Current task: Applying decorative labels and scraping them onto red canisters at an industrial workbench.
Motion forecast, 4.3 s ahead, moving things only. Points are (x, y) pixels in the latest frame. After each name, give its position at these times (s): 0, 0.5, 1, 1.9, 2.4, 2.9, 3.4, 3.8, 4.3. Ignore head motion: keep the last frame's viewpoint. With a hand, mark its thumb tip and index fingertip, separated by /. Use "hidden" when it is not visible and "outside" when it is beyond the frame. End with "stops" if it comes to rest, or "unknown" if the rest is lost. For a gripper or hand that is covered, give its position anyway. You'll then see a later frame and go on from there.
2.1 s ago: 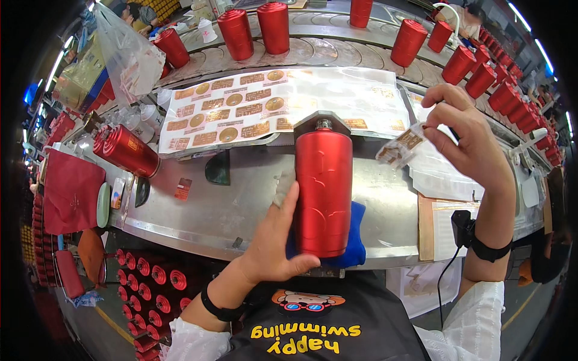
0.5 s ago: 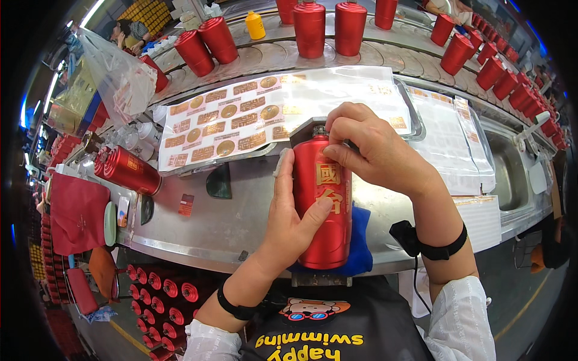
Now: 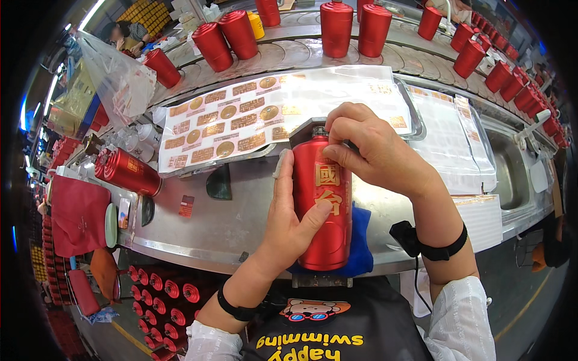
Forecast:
green plastic scraper: hidden hidden (371, 199) (371, 199) (371, 199) (371, 199) (371, 199) (389, 181) (362, 136)
left hand: (327, 203)/(290, 155) (317, 195)/(295, 154) (315, 197)/(289, 154) (318, 189)/(289, 149) (321, 183)/(290, 146) (317, 162)/(299, 139) (308, 156)/(297, 135) (326, 180)/(337, 149) (321, 212)/(320, 169)
right hand: (328, 153)/(343, 146) (351, 135)/(354, 125) (342, 231)/(340, 190) (345, 232)/(346, 190) (339, 237)/(335, 197) (341, 229)/(339, 185) (345, 206)/(344, 162) (383, 184)/(388, 163) (355, 132)/(358, 112)

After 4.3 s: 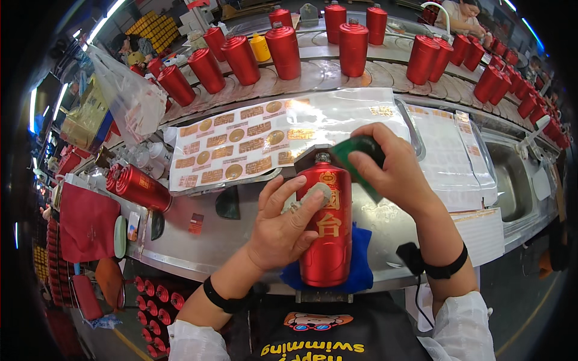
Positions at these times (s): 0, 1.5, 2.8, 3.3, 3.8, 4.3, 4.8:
gold medallion strip label: hidden hidden (303, 100) (282, 98) (349, 104) (305, 141) (336, 250)
green plastic scraper: (359, 162) (383, 226) hidden hidden hidden hidden hidden
left hand: (322, 232)/(321, 193) (341, 214)/(343, 175) (279, 254)/(277, 224) (285, 257)/(281, 230) (287, 245)/(283, 220) (301, 140)/(303, 118) (305, 250)/(297, 247)
right hand: (354, 157)/(357, 137) (373, 216)/(377, 209) (311, 101)/(316, 92) (307, 81)/(312, 77) (366, 93)/(368, 89) (331, 118)/(347, 108) (387, 244)/(397, 242)

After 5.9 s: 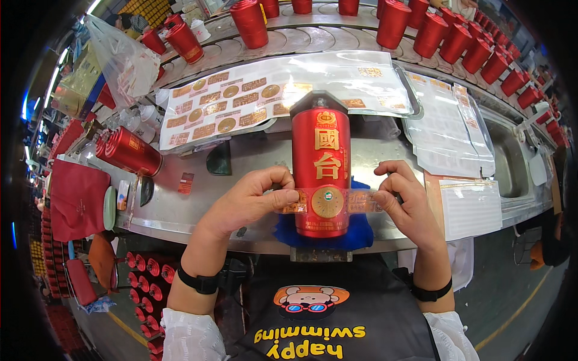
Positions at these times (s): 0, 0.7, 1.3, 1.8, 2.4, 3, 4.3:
left hand: (297, 196)/(287, 199) (296, 195)/(286, 199) (294, 196)/(285, 197) (295, 199)/(290, 191) (323, 210)/(291, 150) (324, 202)/(293, 149) (302, 208)/(290, 155)
right hand: (375, 195)/(382, 196) (371, 196)/(379, 195) (366, 197)/(375, 194) (375, 190)/(377, 181) (342, 230)/(336, 196) (341, 226)/(340, 186) (339, 217)/(353, 161)

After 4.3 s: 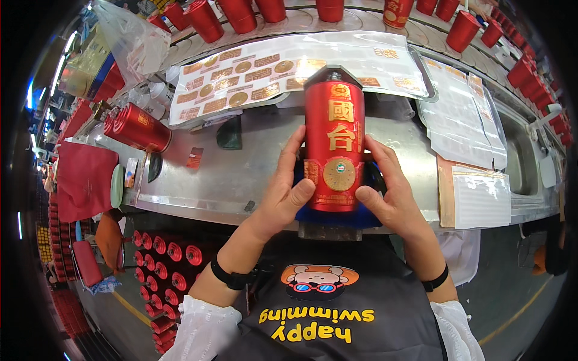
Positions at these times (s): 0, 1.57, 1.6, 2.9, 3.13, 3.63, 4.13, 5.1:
gold Chinese-character label: (341, 121) hidden hidden (328, 119) (327, 120) (331, 118) stops
gold medallion strip label: (340, 173) hidden hidden (326, 173) (325, 174) (328, 173) (340, 172) (335, 171)
green plastic scraper: (373, 176) (401, 202) (397, 203) (384, 204) (388, 204) (385, 203) (385, 204) (380, 203)
right hand: (351, 194)/(366, 137) (379, 210)/(383, 186) (377, 209)/(381, 188) (377, 196)/(374, 187) (381, 195)/(378, 186) (380, 193)/(377, 184) stops

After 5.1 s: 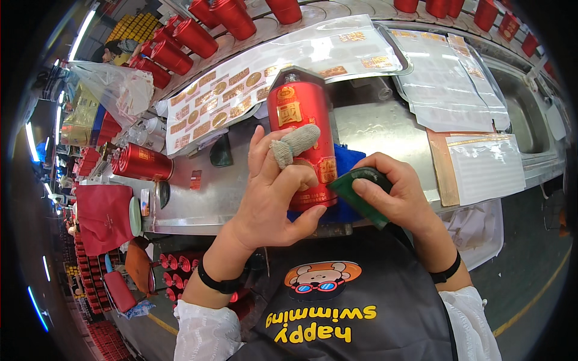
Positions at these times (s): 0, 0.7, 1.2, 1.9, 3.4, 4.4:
gold Chinese-character label: (290, 117) (291, 122) (290, 118) (291, 123) (295, 122) (316, 116)
gold medallion strip label: (307, 171) (306, 173) (320, 168) (309, 172) (304, 173) (326, 168)
green plastic scraper: (361, 194) (363, 193) (369, 190) (359, 196) (368, 187) (330, 202)
left hand: (318, 208)/(309, 185) (316, 209)/(311, 186) (323, 207)/(327, 189) (316, 211)/(310, 177) (308, 211)/(276, 168) (320, 202)/(273, 148)
right hand: (356, 185)/(355, 177) (358, 186)/(358, 177) (365, 182)/(364, 173) (352, 190)/(351, 182) (367, 200)/(337, 184) (348, 225)/(326, 215)

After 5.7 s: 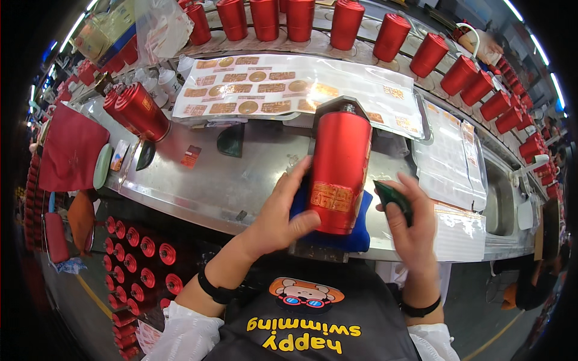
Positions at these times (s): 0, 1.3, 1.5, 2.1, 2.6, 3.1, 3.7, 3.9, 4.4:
green plastic scraper: (393, 200) (377, 169) (399, 187) (361, 194) (361, 194) hidden hidden hidden hidden
left hand: (318, 214)/(303, 159) (323, 196)/(314, 186) (328, 194)/(319, 190) (311, 198)/(304, 199) (310, 198)/(301, 197) (357, 207)/(357, 207) (319, 199)/(310, 201) (316, 193)/(307, 197) (311, 194)/(304, 196)
right hand: (387, 208)/(390, 181) (369, 176)/(363, 156) (401, 177)/(402, 161) (341, 195)/(366, 162) (346, 196)/(362, 162) (360, 197)/(370, 165) (354, 195)/(365, 167) unknown

